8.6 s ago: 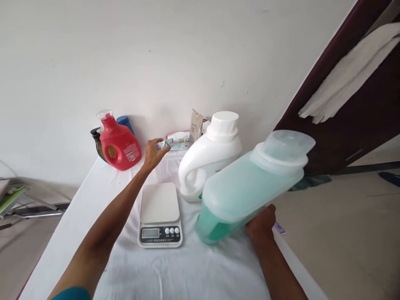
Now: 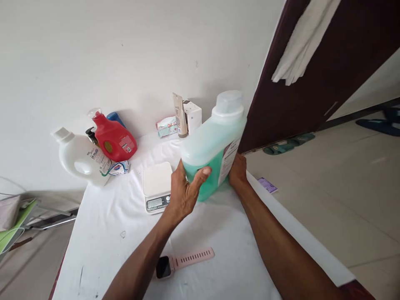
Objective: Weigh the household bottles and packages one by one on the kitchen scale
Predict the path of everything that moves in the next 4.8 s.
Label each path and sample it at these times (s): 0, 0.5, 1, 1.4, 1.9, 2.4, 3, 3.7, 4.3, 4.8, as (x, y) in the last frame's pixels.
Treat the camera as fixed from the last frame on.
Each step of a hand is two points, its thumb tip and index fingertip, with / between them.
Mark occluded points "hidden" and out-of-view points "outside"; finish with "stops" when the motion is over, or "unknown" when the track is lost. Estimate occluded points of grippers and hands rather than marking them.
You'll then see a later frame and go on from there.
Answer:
large translucent jug of green liquid: (214, 150) (204, 154) (139, 151) (140, 156) (139, 160) (138, 161) (138, 161) (134, 161) (131, 161) (85, 184)
left hand: (208, 166)/(200, 171) (199, 153)/(183, 173) (119, 156)/(114, 179) (120, 159)/(116, 175) (117, 168)/(123, 174) (118, 188)/(128, 187) (114, 191)/(127, 189) unknown
right hand: (231, 147)/(227, 158) (241, 140)/(224, 155) (228, 145)/(216, 159) (227, 148)/(214, 160) (225, 151)/(214, 163) (180, 172)/(186, 183) (173, 185)/(178, 197) (173, 182)/(179, 196) (177, 179)/(182, 193) (176, 180)/(179, 194)

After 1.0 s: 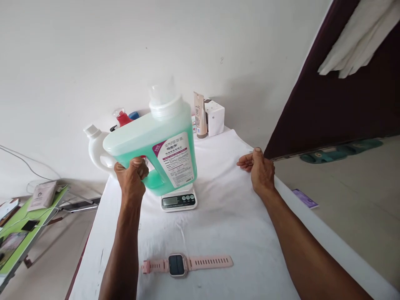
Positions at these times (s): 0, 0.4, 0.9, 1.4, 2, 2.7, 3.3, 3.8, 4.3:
large translucent jug of green liquid: (159, 148) (159, 154) (158, 157) (156, 158) (156, 158) (154, 158) (151, 157) (110, 175) (110, 171)
left hand: (142, 151)/(135, 172) (141, 154)/(136, 170) (138, 163)/(142, 169) (137, 182)/(146, 182) (134, 184)/(144, 184) unknown
right hand: (256, 147)/(239, 161) (254, 150)/(238, 163) (251, 154)/(237, 166) (199, 173)/(204, 184) (190, 185)/(195, 198) (190, 182)/(196, 197) (195, 179)/(199, 194) stops

